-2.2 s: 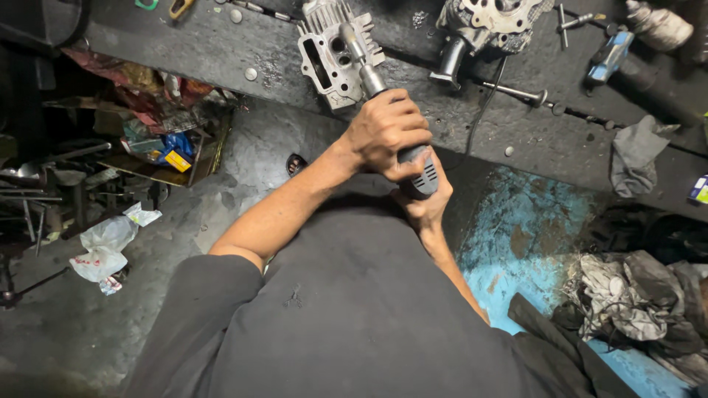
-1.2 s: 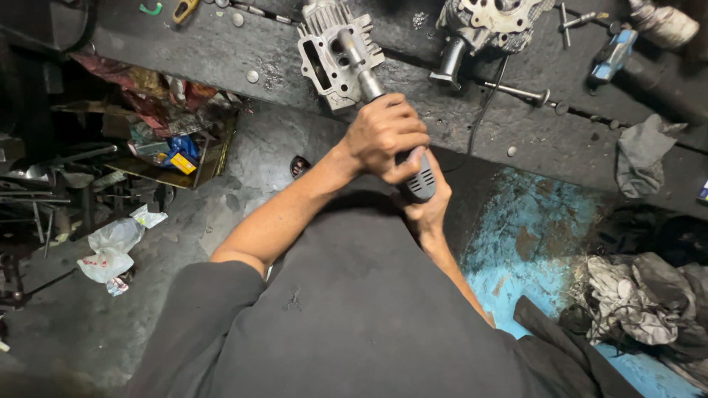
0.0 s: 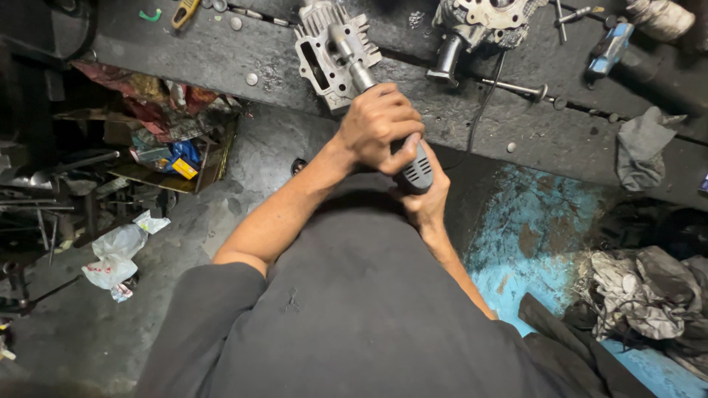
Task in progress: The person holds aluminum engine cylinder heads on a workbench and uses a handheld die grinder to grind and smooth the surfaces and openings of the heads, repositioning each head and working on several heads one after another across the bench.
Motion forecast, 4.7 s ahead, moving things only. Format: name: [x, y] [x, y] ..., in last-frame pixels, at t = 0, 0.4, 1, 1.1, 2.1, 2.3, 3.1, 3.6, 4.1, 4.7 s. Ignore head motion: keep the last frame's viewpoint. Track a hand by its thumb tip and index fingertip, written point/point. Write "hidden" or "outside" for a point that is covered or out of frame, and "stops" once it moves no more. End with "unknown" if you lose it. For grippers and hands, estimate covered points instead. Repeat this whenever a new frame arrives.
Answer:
gray electric drill with grinding bit: [394, 132] [394, 144] [428, 141] [429, 141] [400, 138] [398, 134] [380, 145] [382, 145] [375, 146] [374, 142]
finned aluminum cylinder head with flanged pipe: [335, 55] [335, 55] [341, 47] [340, 45] [308, 69] [297, 77] stops
left hand: [411, 144]/[414, 132] [420, 151]/[420, 143] [311, 31]/[305, 3] [310, 22]/[310, 4] unknown
right hand: [392, 187]/[413, 137] [399, 198]/[417, 148] [418, 207]/[450, 161] [418, 205]/[450, 160] [403, 202]/[428, 150] [407, 192]/[423, 147] [386, 199]/[406, 157] [380, 197]/[405, 153] [377, 196]/[401, 151] [377, 195]/[398, 150]

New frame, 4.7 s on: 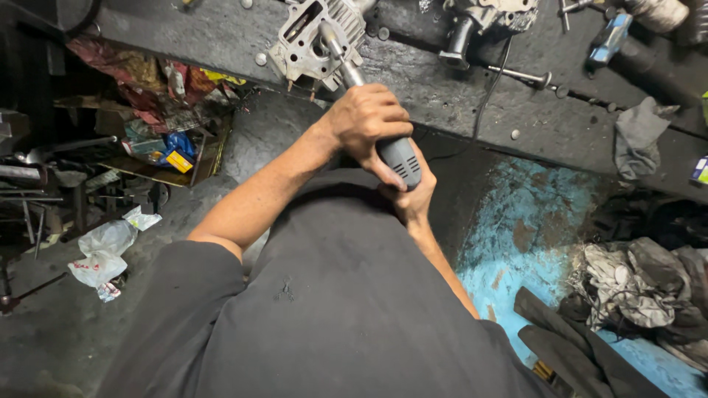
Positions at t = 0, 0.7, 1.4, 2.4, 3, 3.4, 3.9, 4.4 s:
left hand: [402, 183]/[404, 130] [406, 182]/[405, 132] [406, 175]/[406, 124] [401, 167]/[399, 118] [396, 171]/[396, 121] [397, 175]/[396, 124] [394, 176]/[394, 126] [394, 166]/[395, 116]

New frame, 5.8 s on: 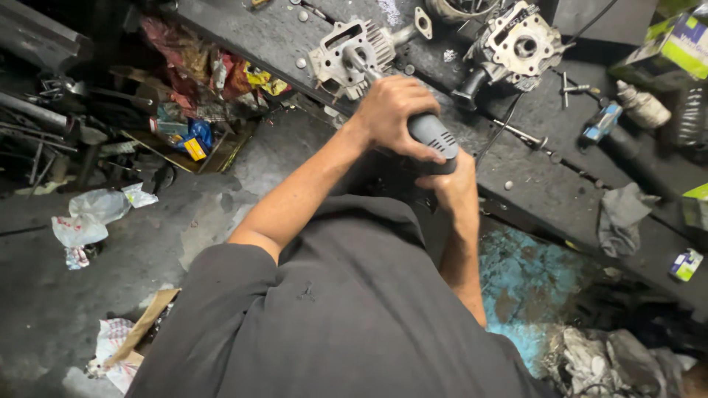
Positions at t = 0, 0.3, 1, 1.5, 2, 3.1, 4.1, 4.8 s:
gray electric drill with grinding bit: [410, 115] [408, 110] [421, 124] [414, 131] [413, 131] [409, 144] [404, 143] [402, 141]
left hand: [440, 158]/[428, 114] [440, 148]/[427, 109] [450, 164]/[442, 120] [438, 174]/[435, 124] [439, 174]/[435, 124] [437, 141]/[428, 133] [431, 136]/[426, 133] [425, 132]/[422, 130]
right hand: [418, 181]/[426, 151] [418, 173]/[422, 149] [426, 181]/[435, 157] [421, 193]/[426, 177] [420, 195]/[427, 182] [410, 210]/[417, 182] [408, 209]/[416, 184] [400, 203]/[410, 177]

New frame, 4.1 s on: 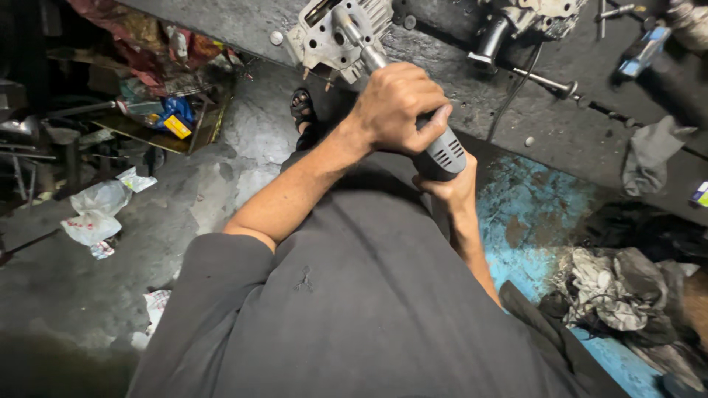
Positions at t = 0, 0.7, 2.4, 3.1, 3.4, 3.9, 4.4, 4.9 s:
gray electric drill with grinding bit: [413, 115] [411, 113] [456, 124] [431, 48] [405, 59] [355, 81] [413, 90] [420, 94]
finned aluminum cylinder head with flanged pipe: [337, 32] [337, 32] outside [309, 2] [309, 4] [314, 3] [309, 3] [315, 2]
left hand: [446, 114]/[440, 109] [439, 110]/[435, 106] outside outside outside outside outside outside
right hand: [422, 181]/[428, 152] [413, 175]/[421, 144] [455, 190]/[462, 159] [481, 120]/[474, 31] unknown

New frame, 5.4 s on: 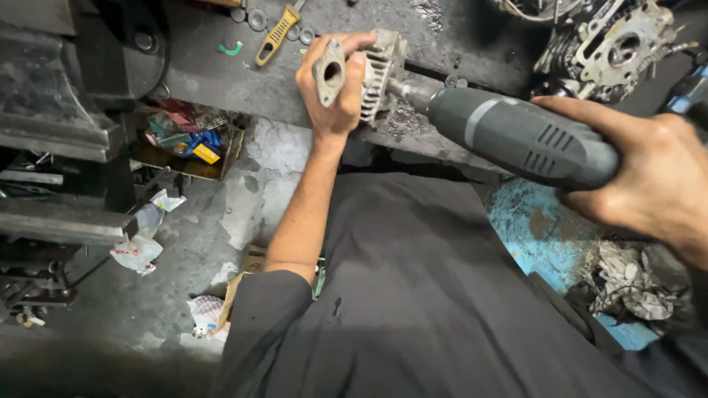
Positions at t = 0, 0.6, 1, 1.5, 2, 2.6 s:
gray electric drill with grinding bit: [503, 130] [436, 151] [451, 158] [490, 209] [485, 177] [492, 145]
finned aluminum cylinder head with flanged pipe: [373, 75] [371, 77] [359, 64] [384, 90] [399, 86] [405, 97]
left hand: [356, 60]/[366, 41] [353, 57]/[361, 39] [331, 31]/[344, 15] [345, 5]/[367, 12] [331, 34]/[315, 6] [339, 93]/[336, 49]
right hand: [567, 190]/[544, 102] [514, 209]/[466, 101] [502, 215]/[495, 140] [495, 258]/[522, 214] [516, 232]/[532, 177] [566, 192]/[523, 103]

